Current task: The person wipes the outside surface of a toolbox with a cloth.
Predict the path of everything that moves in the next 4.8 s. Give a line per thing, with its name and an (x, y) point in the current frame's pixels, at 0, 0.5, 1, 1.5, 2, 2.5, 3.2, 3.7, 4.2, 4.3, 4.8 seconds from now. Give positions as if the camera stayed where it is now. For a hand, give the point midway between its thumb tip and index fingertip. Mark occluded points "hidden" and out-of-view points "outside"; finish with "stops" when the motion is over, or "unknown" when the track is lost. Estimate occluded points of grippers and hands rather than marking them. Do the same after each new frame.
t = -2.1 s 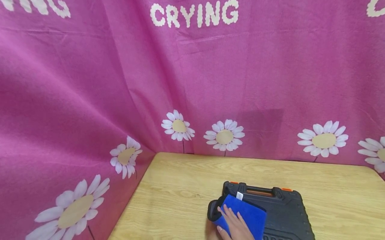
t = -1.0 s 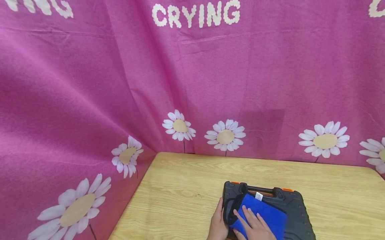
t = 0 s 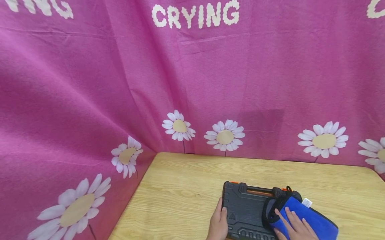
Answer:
blue cloth with black trim: (304, 219) (310, 221) (311, 221) (307, 214) (287, 200) (257, 184) (239, 179) (247, 181) (256, 182) (257, 183) (260, 186)
right hand: (273, 216) (285, 217) (285, 217) (291, 207) (266, 190) (245, 174) (227, 176) (235, 176) (244, 178) (245, 178) (252, 180)

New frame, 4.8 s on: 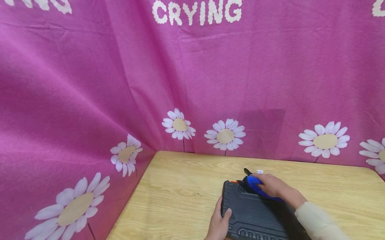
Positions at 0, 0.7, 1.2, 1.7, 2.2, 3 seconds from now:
blue cloth with black trim: (260, 186) (270, 187) (276, 187) (293, 190) (304, 196) (310, 204)
right hand: (252, 179) (263, 179) (269, 179) (284, 181) (294, 183) (302, 189)

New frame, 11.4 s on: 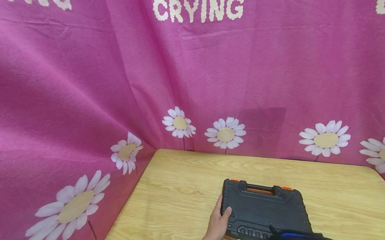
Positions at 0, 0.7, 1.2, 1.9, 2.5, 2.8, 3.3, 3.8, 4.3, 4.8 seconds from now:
blue cloth with black trim: hidden hidden hidden (297, 212) (283, 210) (277, 212) (266, 215) (262, 214) (253, 206) (243, 200)

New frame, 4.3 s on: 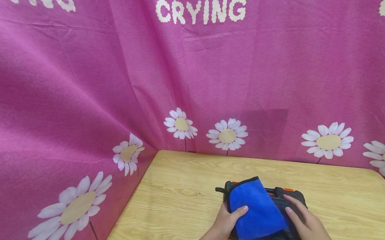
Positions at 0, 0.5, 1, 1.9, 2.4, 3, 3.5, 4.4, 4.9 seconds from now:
blue cloth with black trim: (255, 209) (245, 202) (229, 191) (209, 179) (217, 182) (224, 184) (223, 186) (219, 192) (218, 198)
left hand: (244, 193) (233, 192) (219, 184) (204, 173) (218, 182) (224, 180) (227, 184) (225, 190) (224, 194)
right hand: (282, 196) (291, 203) (299, 210) stops

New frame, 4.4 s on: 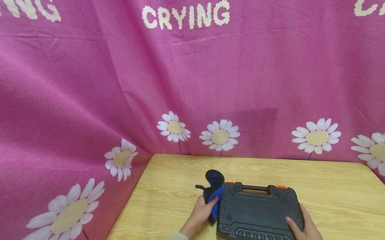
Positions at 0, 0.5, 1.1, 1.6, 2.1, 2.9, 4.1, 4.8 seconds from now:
blue cloth with black trim: (214, 193) (212, 199) (212, 205) (210, 209) (208, 213) (205, 215) (205, 196) (224, 200)
left hand: (219, 190) (219, 194) (218, 201) (216, 205) (215, 209) (209, 209) (207, 185) (220, 187)

